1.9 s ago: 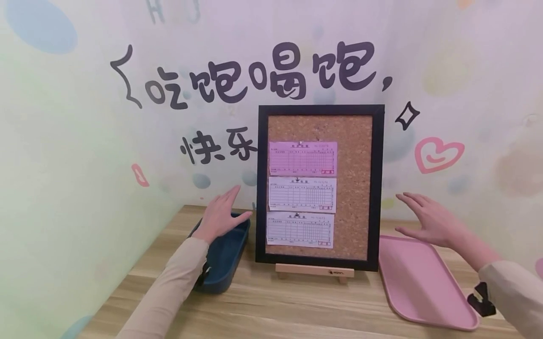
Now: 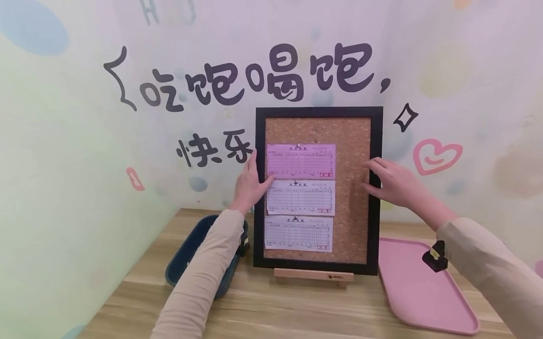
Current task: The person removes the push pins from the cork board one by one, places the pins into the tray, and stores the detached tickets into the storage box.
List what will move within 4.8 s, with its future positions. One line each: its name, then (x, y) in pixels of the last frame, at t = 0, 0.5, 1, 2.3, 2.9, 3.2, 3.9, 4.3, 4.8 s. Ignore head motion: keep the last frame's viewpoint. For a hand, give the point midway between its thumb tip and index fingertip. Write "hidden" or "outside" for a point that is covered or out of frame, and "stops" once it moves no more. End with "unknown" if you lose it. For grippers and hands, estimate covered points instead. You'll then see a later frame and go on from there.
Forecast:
right hand: (360, 178) (337, 166) (314, 153) (298, 146) stops

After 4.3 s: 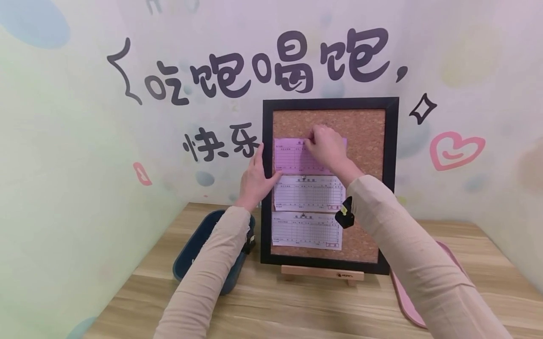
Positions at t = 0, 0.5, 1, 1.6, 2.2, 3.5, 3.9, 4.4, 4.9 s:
small metal push pin: (306, 140) (307, 141) (308, 140) (308, 140) (305, 142) (318, 149) (320, 155) (319, 156) (317, 157)
left hand: (271, 157) (271, 158) (271, 158) (271, 158) (271, 158) (271, 158) (272, 152) (274, 146) (277, 143)
right hand: (307, 140) (307, 141) (309, 140) (309, 141) (306, 143) (317, 152) (321, 157) stops

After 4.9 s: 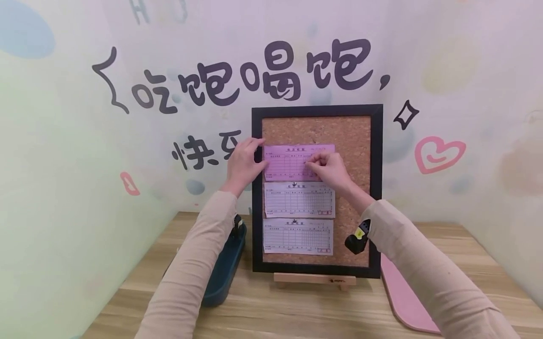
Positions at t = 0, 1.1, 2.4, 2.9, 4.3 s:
pink paper ticket: (300, 163) (300, 163) (298, 162) (282, 166) (220, 225)
small metal push pin: (305, 163) (304, 164) (307, 171) (324, 187) (380, 246)
left hand: (266, 149) (268, 157) (262, 150) (245, 154) (182, 226)
right hand: (306, 165) (304, 167) (307, 173) (324, 189) (380, 249)

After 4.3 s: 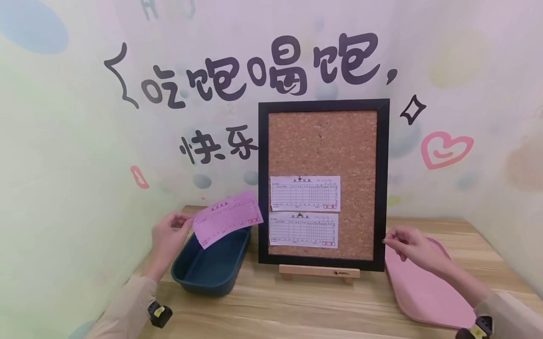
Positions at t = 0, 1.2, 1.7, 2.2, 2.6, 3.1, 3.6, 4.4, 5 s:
pink paper ticket: (227, 218) (223, 248) (225, 252) (223, 256) (226, 254) (224, 257) (221, 243) stops
small metal push pin: (384, 240) (406, 289) stops
left hand: (191, 219) (197, 255) (206, 260) (207, 267) (210, 270) (206, 270) (210, 258) (260, 197) (264, 189)
right hand: (385, 243) (406, 290) (405, 292) (404, 291) (405, 292) (406, 290) (411, 272) (366, 213) (328, 195)

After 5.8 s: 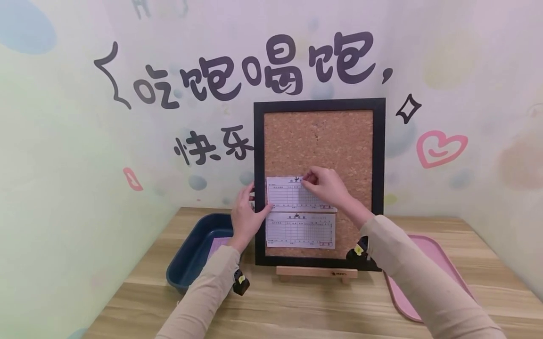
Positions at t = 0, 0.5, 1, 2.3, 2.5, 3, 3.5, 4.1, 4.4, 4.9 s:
small metal push pin: (297, 178) (298, 179) (298, 178) (297, 179) (297, 179) (297, 178) (299, 179) (317, 188) (319, 192) (319, 194)
left hand: (263, 192) (263, 193) (263, 193) (263, 193) (263, 193) (263, 193) (263, 193) (263, 193) (261, 192) (265, 179)
right hand: (301, 182) (299, 178) (298, 179) (297, 181) (296, 181) (297, 179) (297, 181) (315, 190) (319, 194) (318, 197)

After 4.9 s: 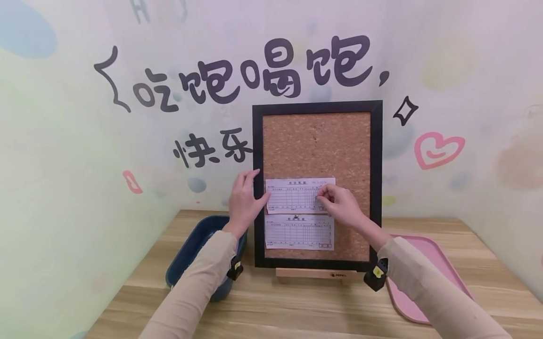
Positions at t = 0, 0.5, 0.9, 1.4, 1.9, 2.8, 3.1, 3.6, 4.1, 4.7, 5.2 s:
white paper ticket: (300, 196) (300, 196) (301, 195) (300, 195) (299, 195) (255, 193) (229, 202) (203, 224) (207, 245) (221, 257) (223, 261)
small metal push pin: (317, 196) (316, 197) (317, 197) (316, 197) (316, 200) (355, 219) (370, 231) (388, 247) (397, 270) (405, 285) (406, 291)
left hand: (264, 180) (274, 180) (277, 185) (271, 184) (266, 183) (220, 190) (192, 203) (168, 228) (176, 254) (199, 263) (204, 274)
right hand: (317, 199) (316, 200) (316, 200) (316, 200) (315, 203) (353, 221) (368, 234) (388, 249) (397, 269) (403, 285) (403, 291)

